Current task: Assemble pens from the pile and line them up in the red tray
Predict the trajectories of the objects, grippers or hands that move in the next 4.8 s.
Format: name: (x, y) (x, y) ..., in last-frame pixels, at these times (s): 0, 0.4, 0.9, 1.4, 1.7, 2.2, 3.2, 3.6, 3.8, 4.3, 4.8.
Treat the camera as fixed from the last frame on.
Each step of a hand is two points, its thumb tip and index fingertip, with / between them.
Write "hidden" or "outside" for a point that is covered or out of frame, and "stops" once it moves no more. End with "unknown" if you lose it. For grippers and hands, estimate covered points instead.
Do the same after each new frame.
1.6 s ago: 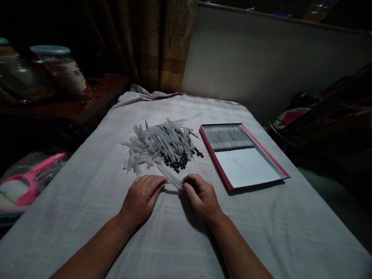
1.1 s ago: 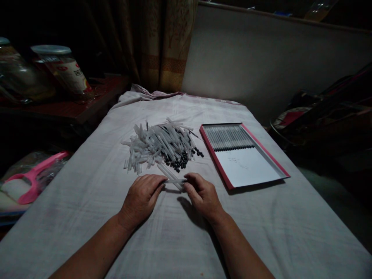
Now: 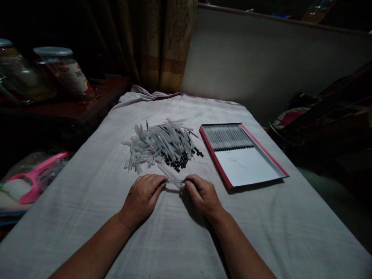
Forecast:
translucent pen barrel: (176, 181) (176, 181) (173, 182) (180, 177) (184, 171) (179, 177) (175, 183) (176, 174) (219, 140) (209, 135) (209, 136)
clear pen cap: hidden hidden hidden (150, 159) (149, 166) (156, 171) (161, 181) (158, 171) hidden hidden hidden
left hand: (164, 185)/(167, 180) (164, 185)/(168, 180) (165, 184)/(169, 178) (152, 165)/(151, 159) (152, 168)/(151, 164) (161, 174)/(157, 167) (164, 183)/(164, 179) (164, 176)/(160, 164) (161, 172)/(158, 162) (161, 171)/(160, 167) (161, 172)/(161, 168)
right hand: (187, 183)/(183, 183) (187, 183)/(183, 185) (183, 186)/(178, 183) (192, 179)/(189, 180) (196, 177)/(191, 173) (195, 180)/(189, 178) (187, 185)/(180, 188) (196, 176)/(188, 177) (222, 146)/(217, 146) (211, 137)/(210, 139) (212, 138)/(209, 141)

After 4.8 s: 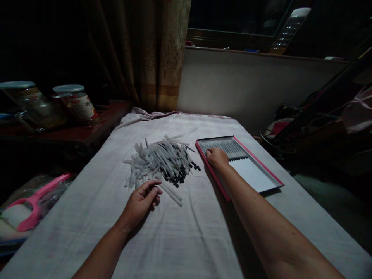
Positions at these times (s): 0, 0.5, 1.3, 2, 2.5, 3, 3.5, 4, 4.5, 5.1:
translucent pen barrel: hidden hidden hidden (167, 189) (165, 186) (150, 175) (153, 175) (157, 178) (162, 182) (162, 183)
thin black pen refill: hidden hidden hidden hidden hidden hidden (174, 168) (180, 169) (196, 172) (176, 177)
left hand: (161, 188)/(161, 184) (160, 188)/(160, 184) (160, 189)/(160, 184) (161, 195)/(163, 189) (157, 192)/(161, 186) (146, 185)/(148, 178) (149, 185)/(151, 179) (150, 186)/(153, 181) (151, 188)/(156, 182) (154, 189)/(157, 183)
right hand: (208, 152)/(206, 154) (210, 154)/(207, 155) (192, 162)/(192, 165) (188, 177)/(184, 180) (196, 172)/(194, 171) (186, 176)/(184, 175) (178, 176)/(178, 177) (187, 172)/(185, 172) (211, 166)/(211, 167) (182, 180)/(177, 176)

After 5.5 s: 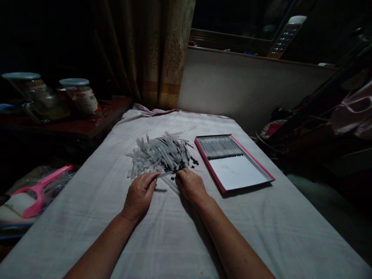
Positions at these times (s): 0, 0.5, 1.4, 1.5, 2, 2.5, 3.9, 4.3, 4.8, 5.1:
translucent pen barrel: (164, 174) (172, 181) (174, 185) (173, 183) (173, 184) (174, 184) (174, 184) (184, 171) (183, 177) (181, 179)
clear pen cap: hidden hidden hidden hidden hidden hidden hidden (158, 167) (157, 178) (159, 180)
left hand: (155, 179)/(159, 174) (161, 186)/(166, 179) (164, 188)/(169, 183) (164, 188)/(168, 182) (164, 187)/(167, 183) (164, 188)/(168, 183) (166, 189)/(170, 184) (157, 171)/(159, 167) (158, 181)/(159, 177) (160, 184)/(162, 180)
right hand: (178, 179)/(175, 178) (182, 183)/(181, 179) (184, 183)/(181, 189) (184, 185)/(181, 183) (184, 186)/(182, 186) (185, 186)/(181, 185) (181, 188)/(177, 184) (198, 175)/(195, 175) (198, 176)/(195, 175) (196, 178)/(193, 177)

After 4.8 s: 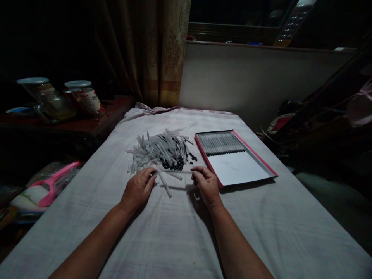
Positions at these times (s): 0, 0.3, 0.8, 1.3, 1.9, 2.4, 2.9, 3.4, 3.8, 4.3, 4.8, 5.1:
translucent pen barrel: (178, 172) (177, 174) (172, 185) (172, 180) (208, 140) (204, 143) (204, 142) hidden hidden hidden hidden hidden
thin black pen refill: hidden hidden hidden hidden hidden hidden (189, 142) (189, 143) (191, 147) (189, 162) (188, 169) (187, 172)
clear pen cap: (154, 173) (155, 175) (160, 185) (162, 179) hidden hidden hidden hidden hidden hidden hidden hidden
left hand: (155, 176)/(157, 172) (156, 178)/(159, 175) (161, 185)/(164, 184) (160, 181)/(163, 176) (157, 174)/(158, 167) (157, 175)/(159, 168) (157, 175)/(159, 168) (157, 176)/(159, 169) (157, 176)/(160, 169) (156, 176)/(159, 169) (158, 180)/(164, 176) (163, 184)/(167, 183)
right hand: (194, 171)/(191, 170) (191, 172)/(189, 172) (183, 186)/(180, 187) (184, 181)/(180, 185) (214, 142)/(214, 143) (209, 145)/(208, 148) (207, 143)/(206, 145) (190, 152)/(191, 151) (197, 152)/(196, 153) (193, 159)/(193, 162) (201, 158)/(201, 162) (203, 162)/(202, 167)

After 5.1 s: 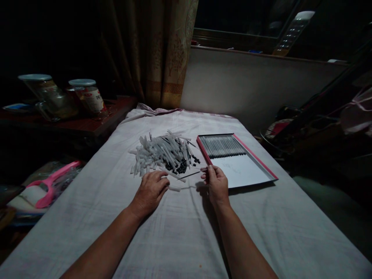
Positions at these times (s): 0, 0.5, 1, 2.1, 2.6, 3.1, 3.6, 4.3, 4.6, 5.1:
translucent pen barrel: (171, 188) (171, 182) (171, 180) (173, 180) (174, 183) (175, 184) stops
thin black pen refill: (191, 174) (193, 177) (183, 177) hidden hidden hidden hidden hidden hidden hidden
right hand: (208, 164)/(207, 170) (213, 166)/(211, 170) (197, 173)/(193, 174) (187, 180)/(183, 177) (185, 184)/(179, 180) (184, 185)/(181, 184) (185, 186)/(183, 184) (185, 187)/(182, 186) (185, 186)/(181, 186) (182, 188)/(179, 186)

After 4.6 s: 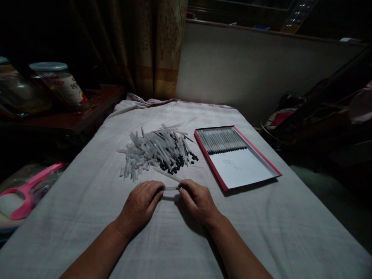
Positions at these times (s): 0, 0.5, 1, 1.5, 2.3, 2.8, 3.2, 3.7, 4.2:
translucent pen barrel: (171, 188) (170, 189) (171, 179) (171, 180) (172, 179) (170, 181) (167, 185) stops
clear pen cap: hidden hidden hidden (137, 173) (142, 174) (147, 178) (147, 179) (150, 182) (148, 177)
left hand: (162, 192)/(164, 189) (163, 193)/(165, 190) (137, 176)/(135, 170) (139, 179)/(138, 171) (143, 175)/(142, 172) (149, 177)/(145, 175) (150, 178)/(150, 177) (154, 180)/(153, 181) (147, 175)/(148, 175)
right hand: (182, 190)/(178, 190) (178, 192)/(174, 189) (187, 184)/(185, 186) (187, 185)/(184, 185) (189, 184)/(187, 181) (186, 186)/(183, 182) (182, 190)/(176, 189) (179, 193)/(172, 192) (179, 193)/(172, 190)

